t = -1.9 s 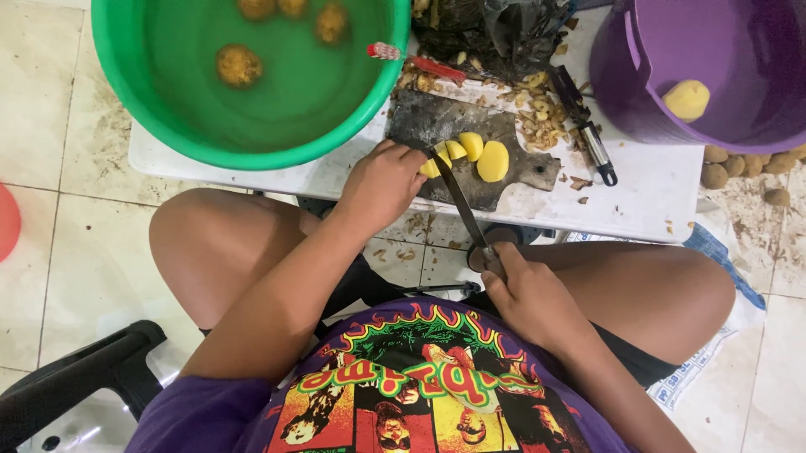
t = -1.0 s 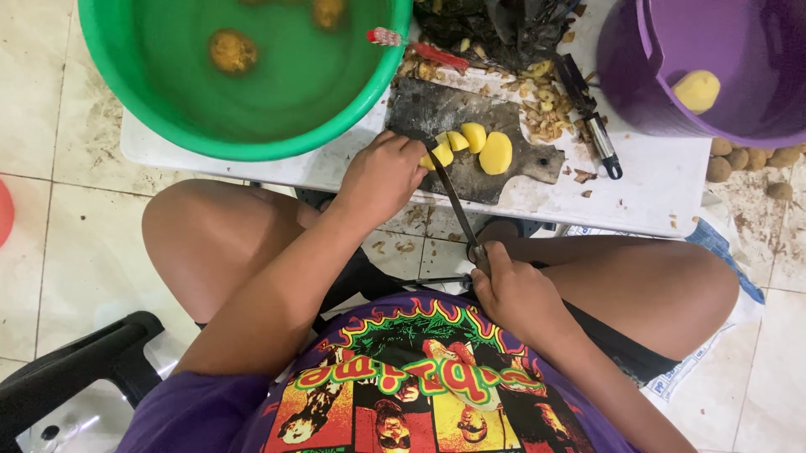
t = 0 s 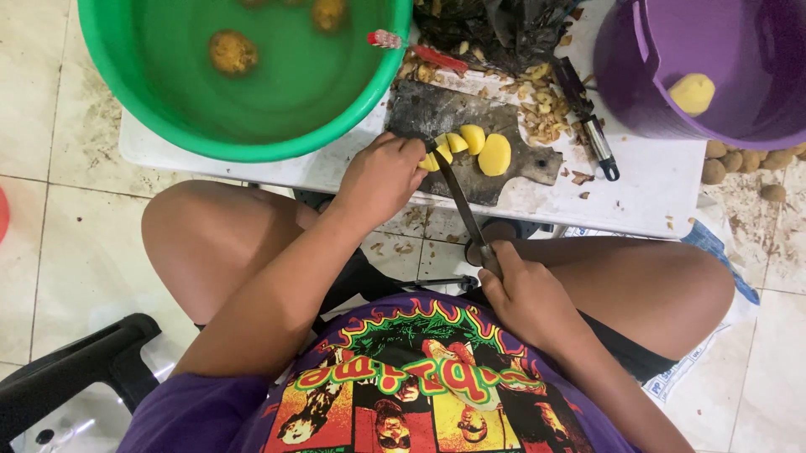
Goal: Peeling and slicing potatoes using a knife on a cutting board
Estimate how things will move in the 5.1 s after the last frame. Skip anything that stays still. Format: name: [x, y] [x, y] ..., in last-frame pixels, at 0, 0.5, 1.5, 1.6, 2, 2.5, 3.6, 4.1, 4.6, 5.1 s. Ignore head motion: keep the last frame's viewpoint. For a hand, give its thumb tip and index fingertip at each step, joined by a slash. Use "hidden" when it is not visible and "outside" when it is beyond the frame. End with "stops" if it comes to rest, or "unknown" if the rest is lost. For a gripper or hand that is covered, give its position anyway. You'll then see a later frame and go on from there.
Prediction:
right hand: [483, 276]/[490, 253] [480, 273]/[488, 252] [501, 287]/[505, 268] [501, 288]/[503, 266] [484, 278]/[491, 252] [482, 277]/[490, 252] [477, 280]/[488, 259] [499, 288]/[505, 271] [483, 276]/[489, 253] [479, 277]/[487, 255]

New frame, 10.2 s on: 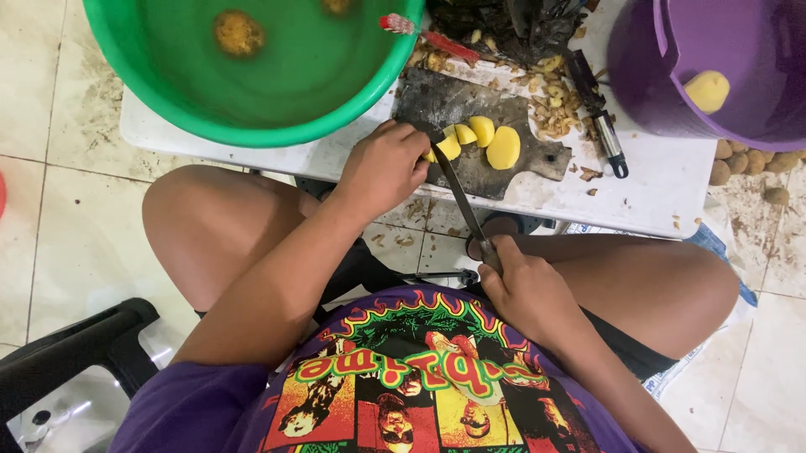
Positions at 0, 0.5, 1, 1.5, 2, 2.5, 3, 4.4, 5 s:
kitchen knife with dark handle: [465, 206] [461, 207] [460, 209] [467, 216] [462, 207] [460, 208] [459, 209] [463, 211] [486, 186]
left hand: [422, 161]/[418, 159] [422, 163]/[419, 160] [424, 162]/[423, 154] [426, 166]/[429, 144] [419, 159]/[420, 157] [420, 158]/[419, 158] [420, 158]/[419, 159] [421, 162]/[424, 154] [426, 139]/[430, 126]
right hand: [485, 271]/[492, 248] [479, 269]/[488, 248] [476, 268]/[487, 246] [486, 278]/[497, 258] [481, 270]/[490, 250] [480, 269]/[489, 246] [477, 268]/[488, 245] [482, 267]/[484, 250] [494, 256]/[502, 231]

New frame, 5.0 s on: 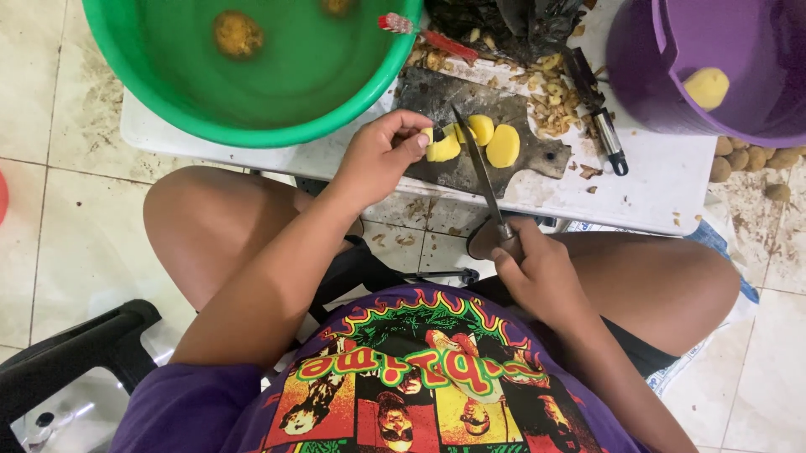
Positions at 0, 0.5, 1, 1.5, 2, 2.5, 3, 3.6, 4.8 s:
kitchen knife with dark handle: [486, 185] [498, 174] [487, 185] [485, 191] [485, 189] [520, 165] [515, 166] [510, 170] [494, 185]
left hand: [426, 138]/[430, 126] [436, 147]/[435, 123] [426, 134]/[428, 112] [429, 134]/[428, 114] [426, 135]/[427, 115] [442, 154]/[444, 136] [427, 148]/[432, 136] [417, 151]/[419, 140] [424, 163]/[438, 129]
right hand: [495, 255]/[503, 230] [500, 235]/[513, 211] [499, 234]/[515, 209] [504, 230]/[513, 211] [503, 228]/[515, 210] [530, 215]/[541, 196] [524, 217]/[530, 201] [507, 224]/[522, 205] [515, 245]/[516, 231]

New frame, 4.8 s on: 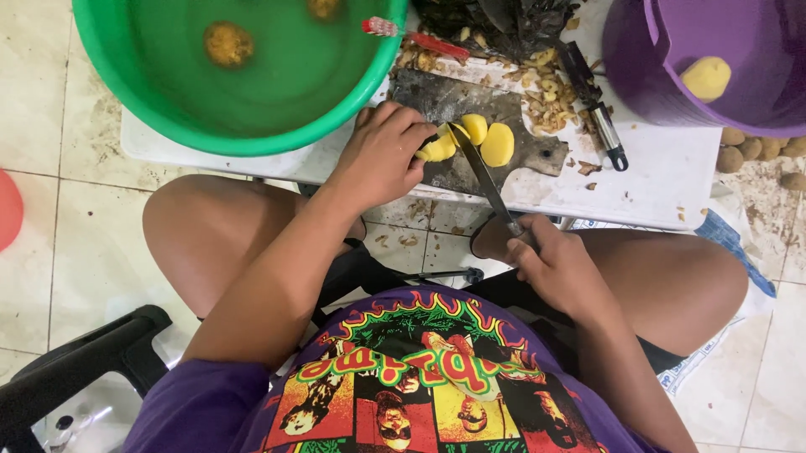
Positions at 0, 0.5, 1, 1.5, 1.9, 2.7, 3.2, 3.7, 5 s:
peeled potato piece in thin slices: [438, 148] [438, 148] [435, 152] [435, 152] [435, 152] [433, 152] [437, 152] [439, 158] outside
left hand: [417, 166]/[430, 132] [419, 163]/[430, 132] [416, 167]/[429, 123] [417, 170]/[421, 134] [416, 169]/[414, 139] [423, 169]/[435, 140] [438, 168]/[444, 136] [437, 167]/[440, 152] [699, 12]/outside
right hand: [511, 246]/[512, 232] [506, 239]/[513, 221] [504, 238]/[508, 220] [508, 237]/[514, 215] [513, 237]/[515, 218] [509, 238]/[505, 225] [505, 237]/[502, 223] [513, 235]/[510, 218] [515, 234]/[514, 212]

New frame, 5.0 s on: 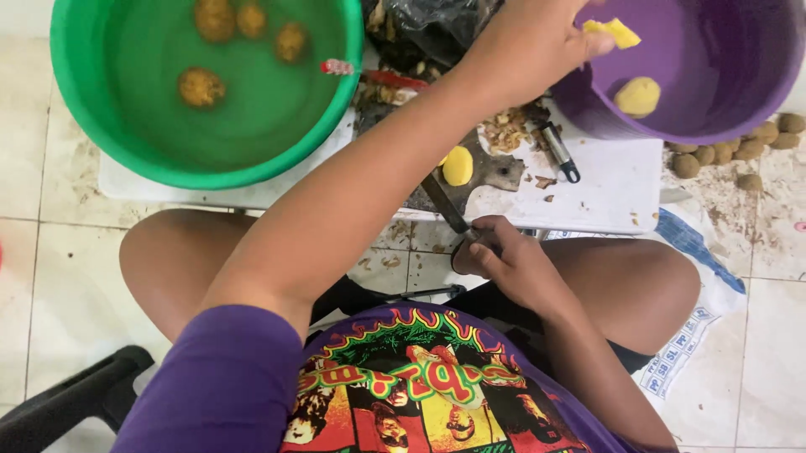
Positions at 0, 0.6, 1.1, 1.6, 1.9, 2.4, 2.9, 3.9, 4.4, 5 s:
kitchen knife with dark handle: [451, 213] [444, 210] [441, 218] [447, 225] [435, 225] [438, 220] [435, 224] [439, 222] [443, 231] [460, 189]
small bunch of thin potato slices: hidden [392, 172] [387, 176] [387, 176] [387, 178] [389, 177] [393, 181] [387, 185] [682, 34] [699, 20]
left hand: [607, 45]/[610, 12] [386, 160]/[395, 143] [380, 188]/[385, 167] [382, 190]/[384, 171] [384, 189]/[387, 176] [384, 191]/[394, 171] [387, 189]/[401, 172] [391, 195]/[380, 184] [605, 119]/[625, 11] [383, 138]/[390, 124]
right hand: [477, 247]/[476, 226] [467, 260]/[476, 232] [471, 256]/[468, 235] [477, 256]/[473, 237] [465, 250]/[459, 235] [467, 248]/[461, 234] [467, 248]/[462, 233] [469, 248]/[462, 232] [471, 253]/[464, 239] [490, 239]/[486, 218]

